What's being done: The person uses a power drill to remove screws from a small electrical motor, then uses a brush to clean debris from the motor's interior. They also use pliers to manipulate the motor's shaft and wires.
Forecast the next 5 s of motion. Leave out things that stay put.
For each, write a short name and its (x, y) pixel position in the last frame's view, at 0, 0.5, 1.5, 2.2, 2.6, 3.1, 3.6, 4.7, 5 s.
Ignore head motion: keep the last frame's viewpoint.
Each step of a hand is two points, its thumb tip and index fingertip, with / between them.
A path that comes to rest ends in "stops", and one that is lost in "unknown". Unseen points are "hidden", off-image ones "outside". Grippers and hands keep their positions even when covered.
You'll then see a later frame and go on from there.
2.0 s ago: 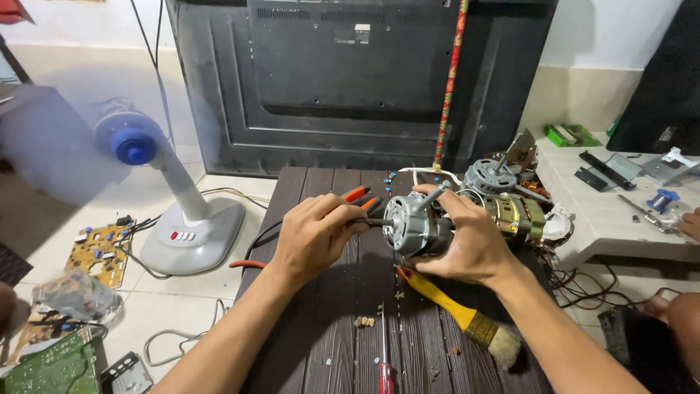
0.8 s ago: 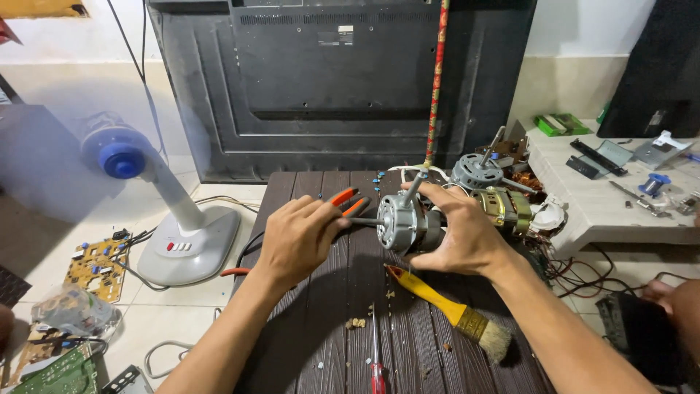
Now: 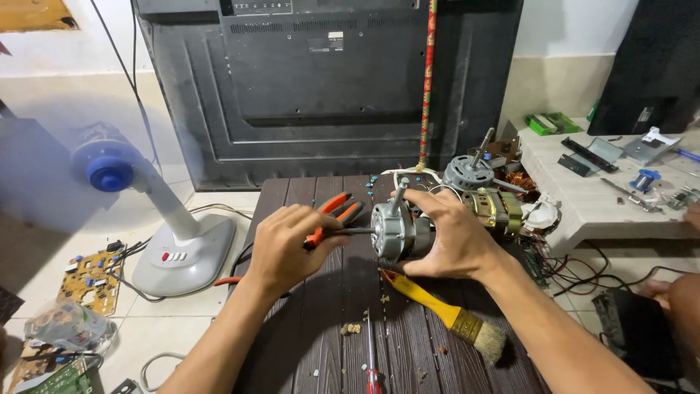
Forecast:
left hand: (347, 237)/(340, 224) (348, 233)/(341, 225) (347, 233)/(345, 227) (337, 226)/(325, 232) (343, 229)/(342, 228) (347, 230)/(339, 230) (350, 232)/(337, 235) (358, 246)/(354, 223) (355, 237)/(348, 238)
right hand: (409, 261)/(399, 194) (408, 263)/(398, 196) (403, 270)/(397, 200) (404, 273)/(396, 204) (407, 270)/(400, 202) (406, 268)/(399, 201) (403, 274)/(395, 204) (397, 274)/(386, 206) (398, 273)/(387, 205)

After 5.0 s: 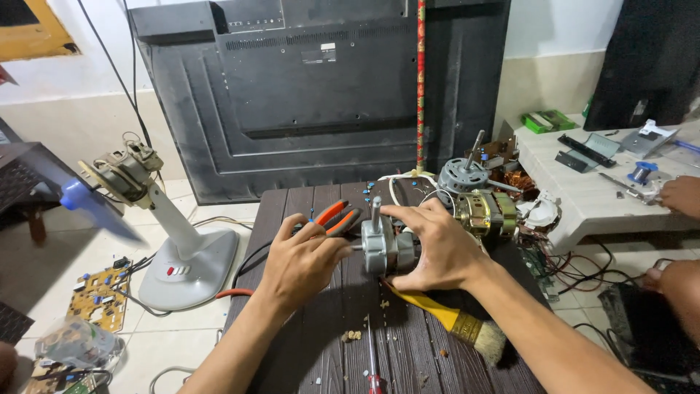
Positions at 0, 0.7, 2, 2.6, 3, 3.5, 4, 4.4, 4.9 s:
gray electric fan motor: (387, 247) (389, 246) (382, 247) (377, 244) (371, 246) (376, 245) (365, 243) stops
left hand: (351, 245)/(344, 246) (351, 266)/(324, 190) (343, 241)/(336, 237) (350, 243)/(334, 242) (349, 252)/(338, 247) (355, 256)/(348, 249) (351, 257)/(353, 245) stops
right hand: (396, 279)/(382, 212) (397, 278)/(383, 214) (390, 285)/(385, 217) (433, 291)/(432, 290) (433, 374)/(428, 354) (398, 288)/(395, 283) (360, 252)/(360, 251) (356, 254)/(358, 252) (352, 257)/(352, 257)

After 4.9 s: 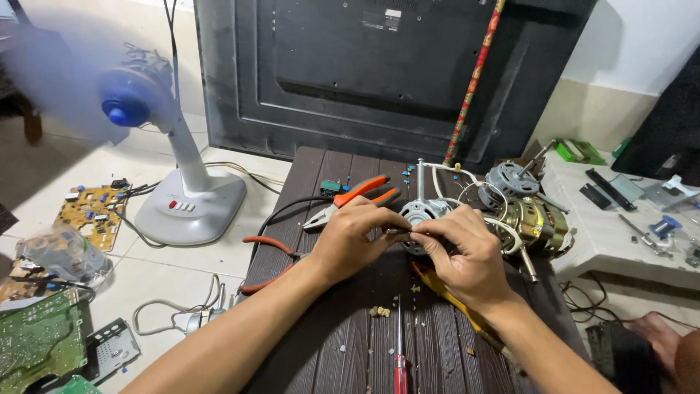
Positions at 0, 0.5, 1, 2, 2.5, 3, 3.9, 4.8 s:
orange and gray combination pliers: (355, 196) (353, 197) (357, 158) (474, 290) (454, 280) (440, 279) stops
left hand: (403, 234)/(412, 224) (409, 239)/(410, 231) (407, 240)/(407, 233) (416, 240)/(416, 239) (417, 237)/(415, 235) (414, 237)/(417, 236) (408, 237)/(415, 233) (413, 243)/(406, 231)
right hand: (413, 232)/(414, 231) (363, 194)/(350, 184) (371, 174)/(351, 129) (442, 314)/(450, 302) (425, 306)/(429, 299) (407, 315)/(425, 297) (411, 311)/(434, 292) (418, 313)/(439, 284)

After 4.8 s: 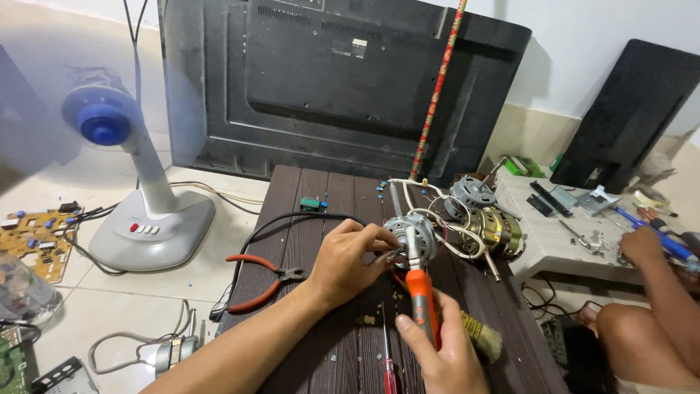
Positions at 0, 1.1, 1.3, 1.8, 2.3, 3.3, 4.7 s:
orange and gray combination pliers: (419, 288) (415, 287) (436, 282) (453, 293) (475, 302) (469, 283) (461, 266)
left hand: (395, 255)/(390, 243) (394, 255)/(387, 248) (397, 253)/(388, 244) (396, 262)/(401, 249) (419, 245)/(421, 239) stops
right hand: (405, 319)/(421, 291) (401, 318)/(417, 289) (416, 308)/(433, 292) (456, 329)/(435, 293) (485, 326)/(454, 303) (463, 304)/(470, 258) (443, 288)/(466, 250)

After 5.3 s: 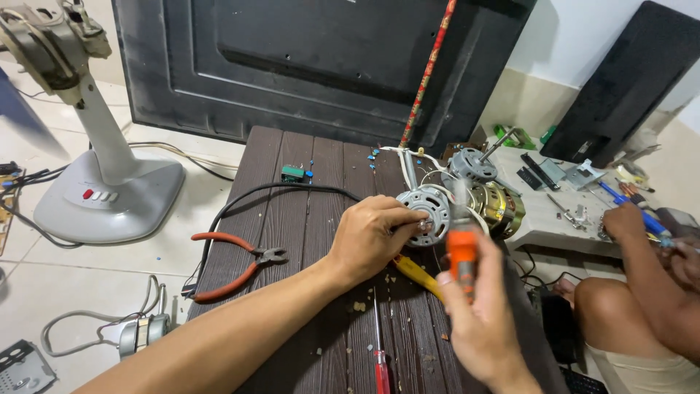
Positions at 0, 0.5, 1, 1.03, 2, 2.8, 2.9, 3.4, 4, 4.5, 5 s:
orange and gray combination pliers: (462, 250) (469, 246) (455, 252) (463, 249) (472, 249) (445, 260) (456, 254) (444, 260) (446, 260) (501, 252) (439, 344)
right hand: (444, 276)/(468, 230) (452, 272)/(473, 229) (445, 278)/(455, 230) (449, 276)/(464, 228) (458, 275)/(480, 227) (439, 286)/(445, 234) (447, 280)/(458, 231) (441, 292)/(443, 237) (445, 295)/(443, 236) (478, 275)/(508, 228) (438, 375)/(441, 328)

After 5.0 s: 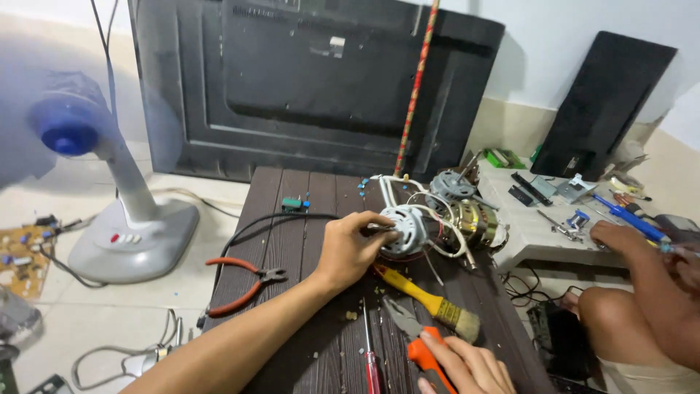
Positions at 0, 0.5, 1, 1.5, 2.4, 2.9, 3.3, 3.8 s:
gray electric fan motor: (402, 231) (403, 227) (391, 222) (388, 214) (408, 207) stops
left hand: (398, 235)/(392, 225) (382, 221)/(380, 216) (369, 213)/(369, 204) (371, 204)/(367, 188) (359, 191)/(358, 224) (353, 208)/(359, 197) (358, 201)/(342, 219) (362, 204)/(356, 207)
right hand: (425, 377)/(424, 333) (416, 374)/(424, 334) (390, 255)/(397, 189) (383, 234)/(403, 193) (400, 213)/(415, 185) (401, 218)/(412, 183) (405, 212)/(415, 183) (409, 214)/(416, 184)

